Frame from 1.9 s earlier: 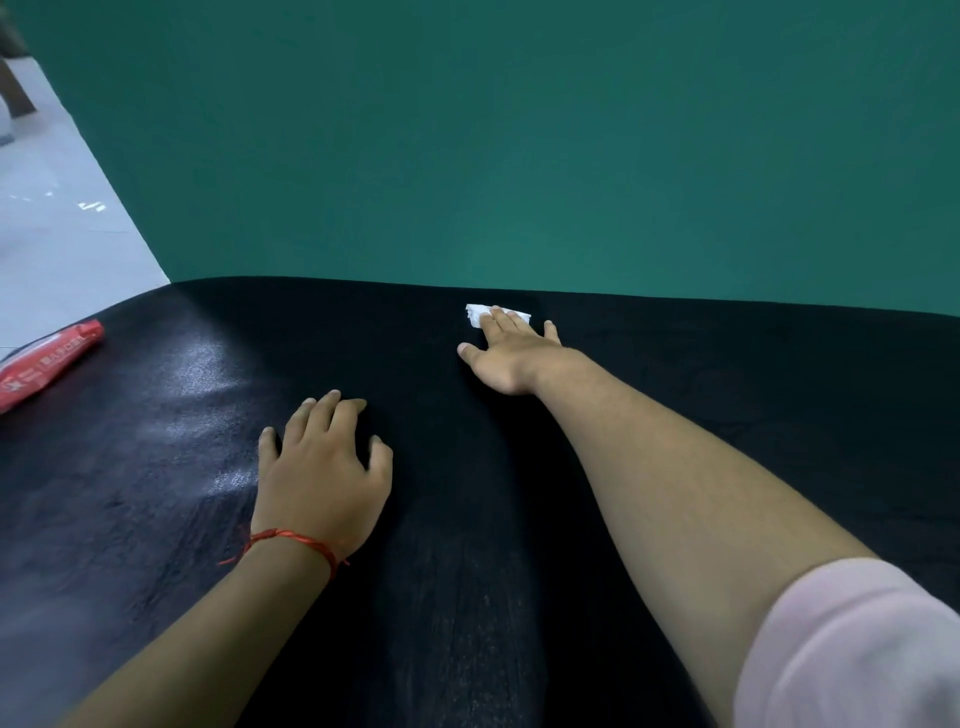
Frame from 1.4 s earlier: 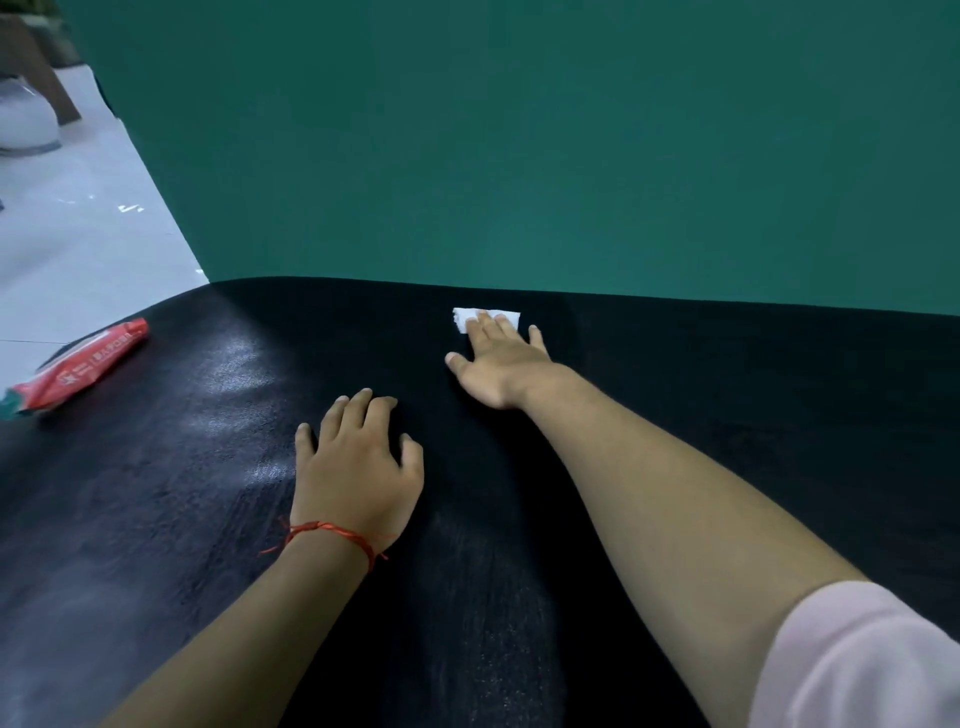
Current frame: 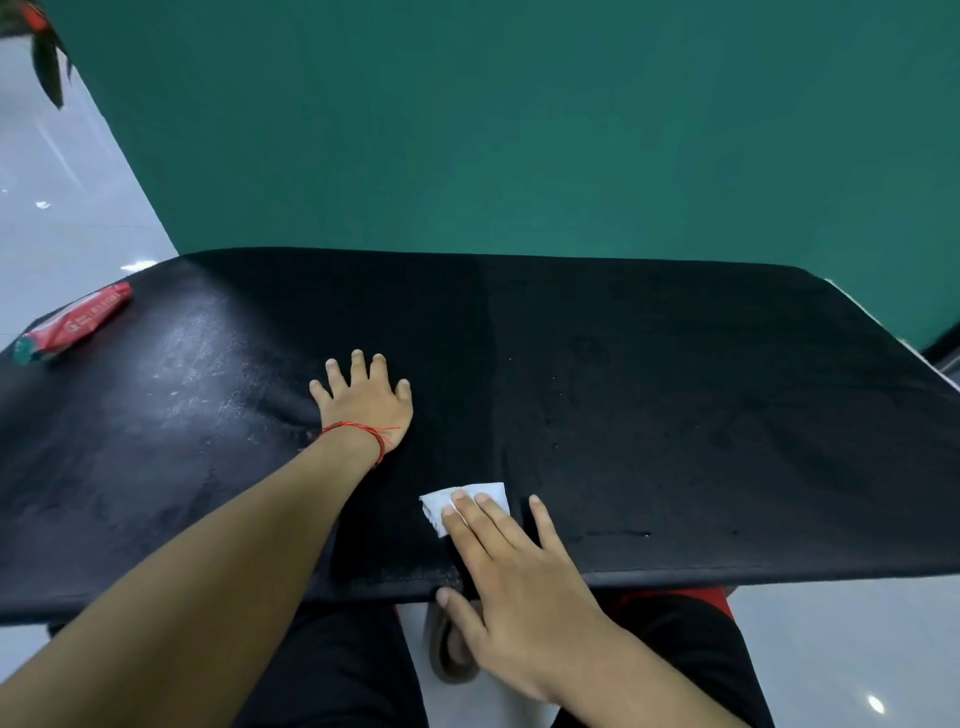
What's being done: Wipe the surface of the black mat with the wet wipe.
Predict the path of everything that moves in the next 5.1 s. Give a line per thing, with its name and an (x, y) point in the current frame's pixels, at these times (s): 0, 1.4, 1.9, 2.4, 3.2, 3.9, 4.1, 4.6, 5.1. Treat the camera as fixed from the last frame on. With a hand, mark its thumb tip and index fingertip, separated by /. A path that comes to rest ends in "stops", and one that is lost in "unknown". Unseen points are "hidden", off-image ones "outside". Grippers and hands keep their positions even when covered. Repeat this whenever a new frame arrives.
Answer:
white wet wipe: (465, 506) (514, 475) (513, 427) (509, 383) (502, 332) (492, 286) (489, 275) (484, 253) (520, 254)
left hand: (399, 380)/(375, 356) (418, 382)/(377, 363) (418, 383)/(377, 363) (420, 381)/(378, 362) (441, 358)/(428, 330) stops
right hand: (440, 587)/(451, 506) (469, 552)/(502, 466) (473, 484)/(503, 423) (470, 425)/(500, 380) (468, 364)/(494, 332) (459, 311)/(484, 287) (456, 299)/(480, 277) (451, 274)/(475, 253) (496, 269)/(514, 253)

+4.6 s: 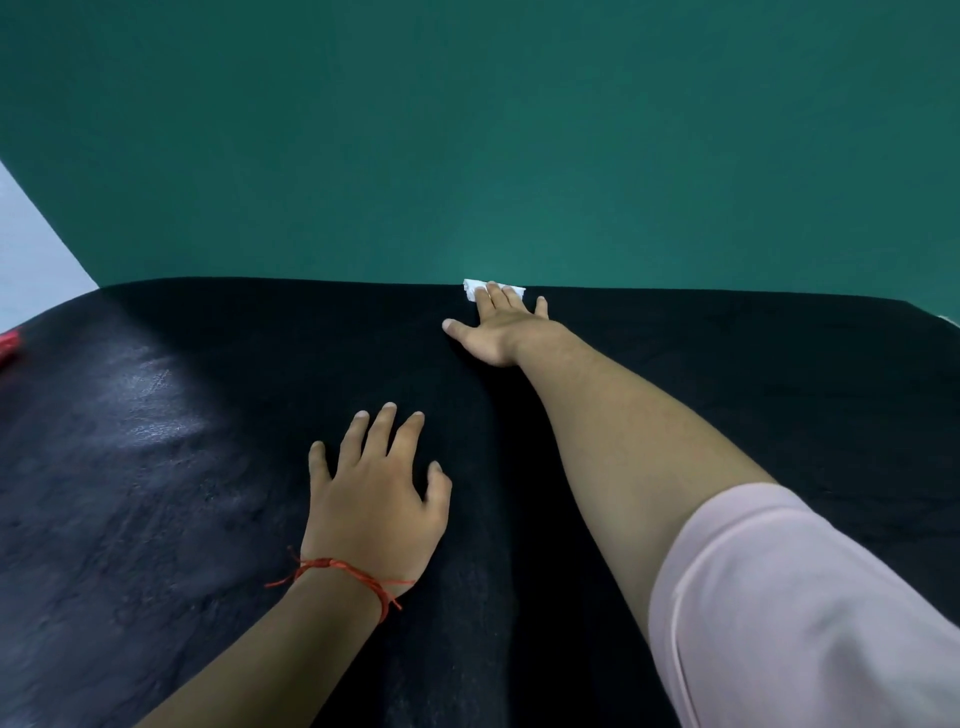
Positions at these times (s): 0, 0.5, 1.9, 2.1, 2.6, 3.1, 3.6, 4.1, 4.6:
white wet wipe: (494, 290) (542, 290) (553, 359) (558, 375) (569, 419) (591, 495) (619, 624) outside outside
right hand: (448, 320)/(482, 287) (510, 312)/(534, 286) (533, 403)/(542, 355) (534, 420)/(544, 370) (543, 477)/(555, 412) (562, 571)/(574, 482) outside/(596, 598) outside outside

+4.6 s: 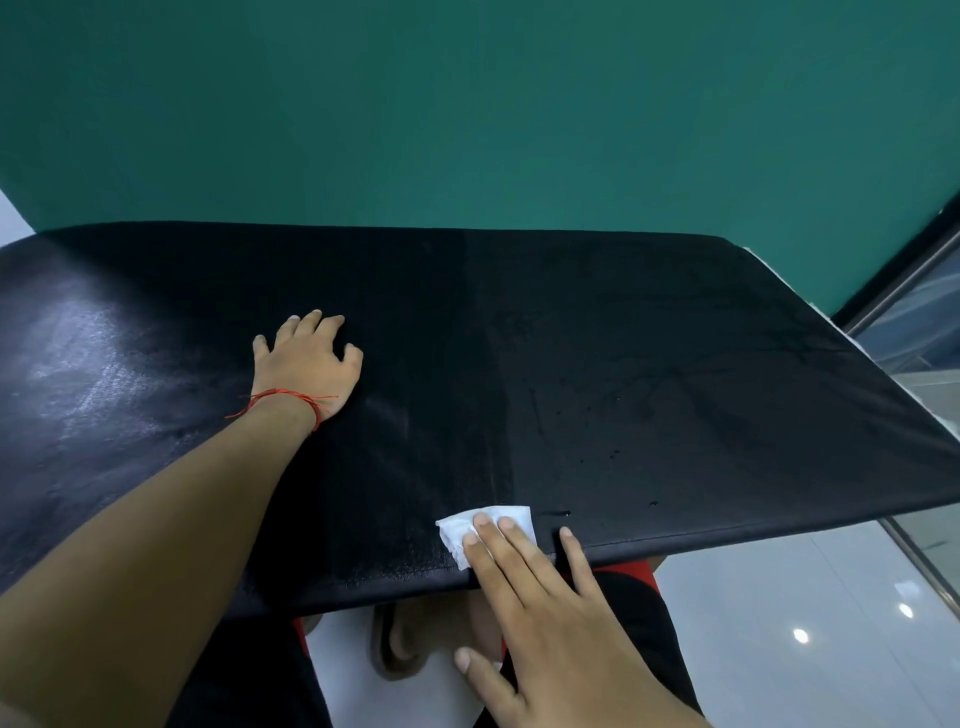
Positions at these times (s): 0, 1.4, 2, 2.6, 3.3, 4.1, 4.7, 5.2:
white wet wipe: (486, 533) (518, 417) (507, 370) (496, 333) (481, 294) (474, 254) (468, 229) (425, 230)
right hand: (454, 666)/(474, 549) (486, 474)/(507, 410) (478, 414)/(497, 368) (466, 370)/(486, 332) (449, 326)/(473, 296) (442, 279)/(466, 258) (439, 248)/(461, 231) (394, 252)/(416, 231)

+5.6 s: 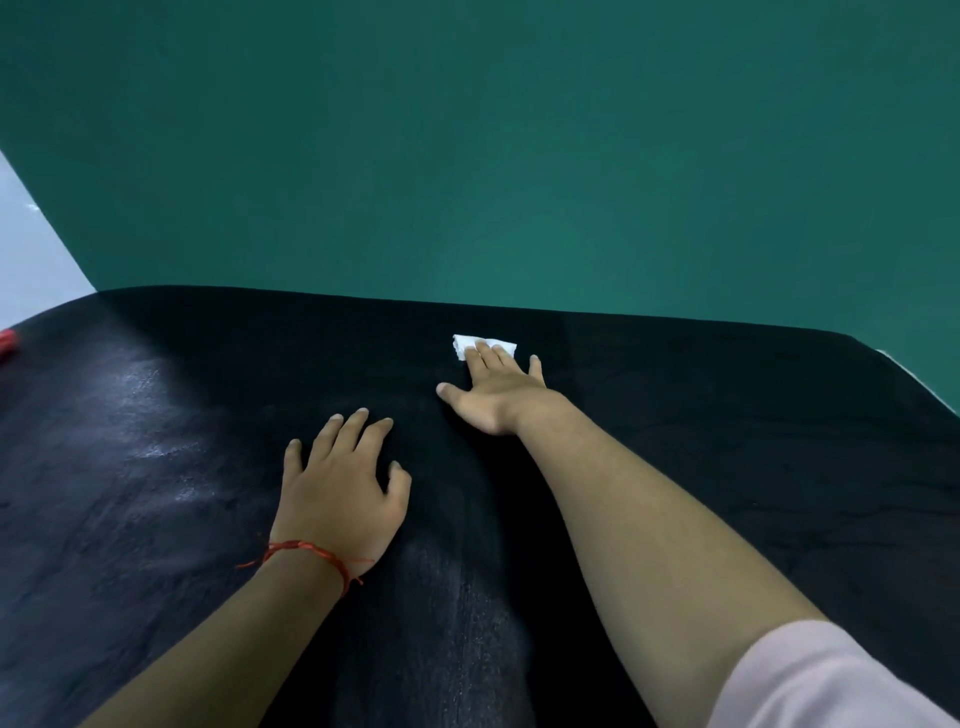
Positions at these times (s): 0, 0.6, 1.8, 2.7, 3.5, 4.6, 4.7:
white wet wipe: (485, 347) (498, 468) outside outside outside outside outside
left hand: (394, 461)/(385, 417) (394, 463)/(385, 423) (400, 535)/(388, 487) (393, 534)/(386, 495) stops
right hand: (442, 382)/(471, 347) (453, 526)/(482, 458) outside outside/(681, 658) (635, 632)/(659, 552) (603, 679)/(631, 569) (654, 662)/(663, 565)

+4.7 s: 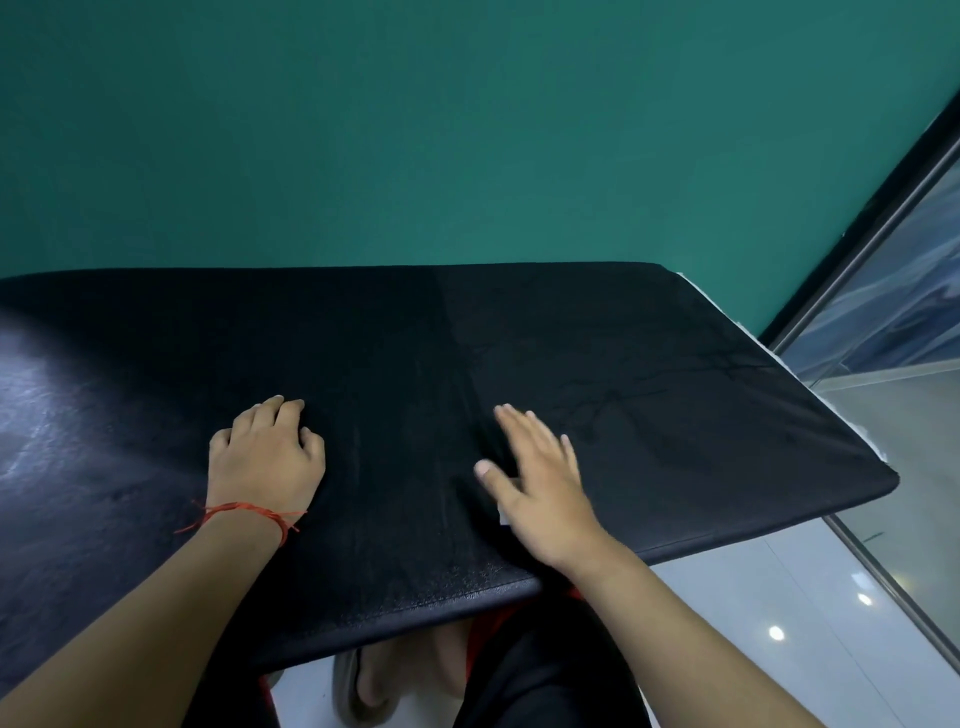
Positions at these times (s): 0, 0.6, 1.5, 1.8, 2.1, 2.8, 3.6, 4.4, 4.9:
white wet wipe: (504, 515) (549, 489) (540, 438) (533, 417) (523, 397) (506, 354) hidden hidden hidden
left hand: (300, 433)/(293, 410) (301, 434)/(292, 411) (301, 431)/(292, 410) (395, 388)/(388, 369) (400, 360)/(385, 335) (387, 358)/(379, 337) stops
right hand: (485, 460)/(495, 411) (500, 512)/(538, 543) (486, 452)/(524, 488) (479, 430)/(515, 465) (471, 411)/(505, 443) (454, 366)/(480, 394) (442, 325)/(464, 354) (427, 282)/(443, 310) (420, 261)/(437, 287)

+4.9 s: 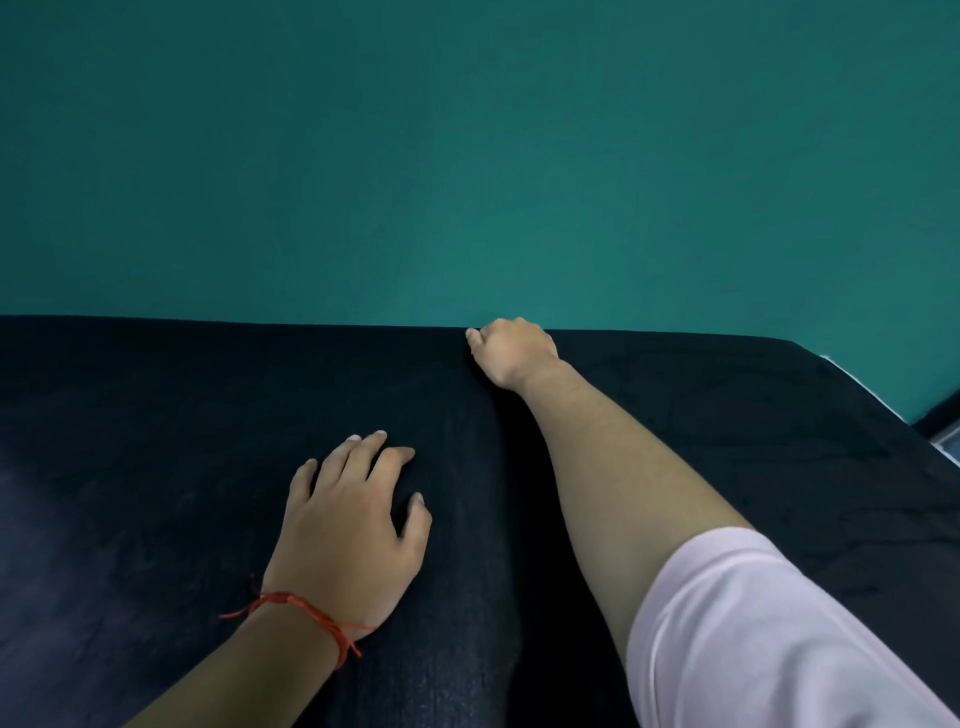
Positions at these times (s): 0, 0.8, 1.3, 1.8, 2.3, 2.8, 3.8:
white wet wipe: hidden (484, 335) (516, 334) (533, 355) (550, 390) (566, 429) (626, 577)
left hand: (414, 498)/(406, 462) (411, 500)/(406, 465) (410, 499)/(405, 463) (411, 499)/(406, 462) (411, 499)/(407, 460) (411, 498)/(408, 459) (400, 572)/(394, 498)
right hand: (474, 326)/(495, 362) (496, 332)/(487, 332) (530, 329)/(516, 330) (539, 356)/(534, 358) (558, 391)/(553, 394) (574, 429)/(567, 434) (634, 575)/(628, 586)

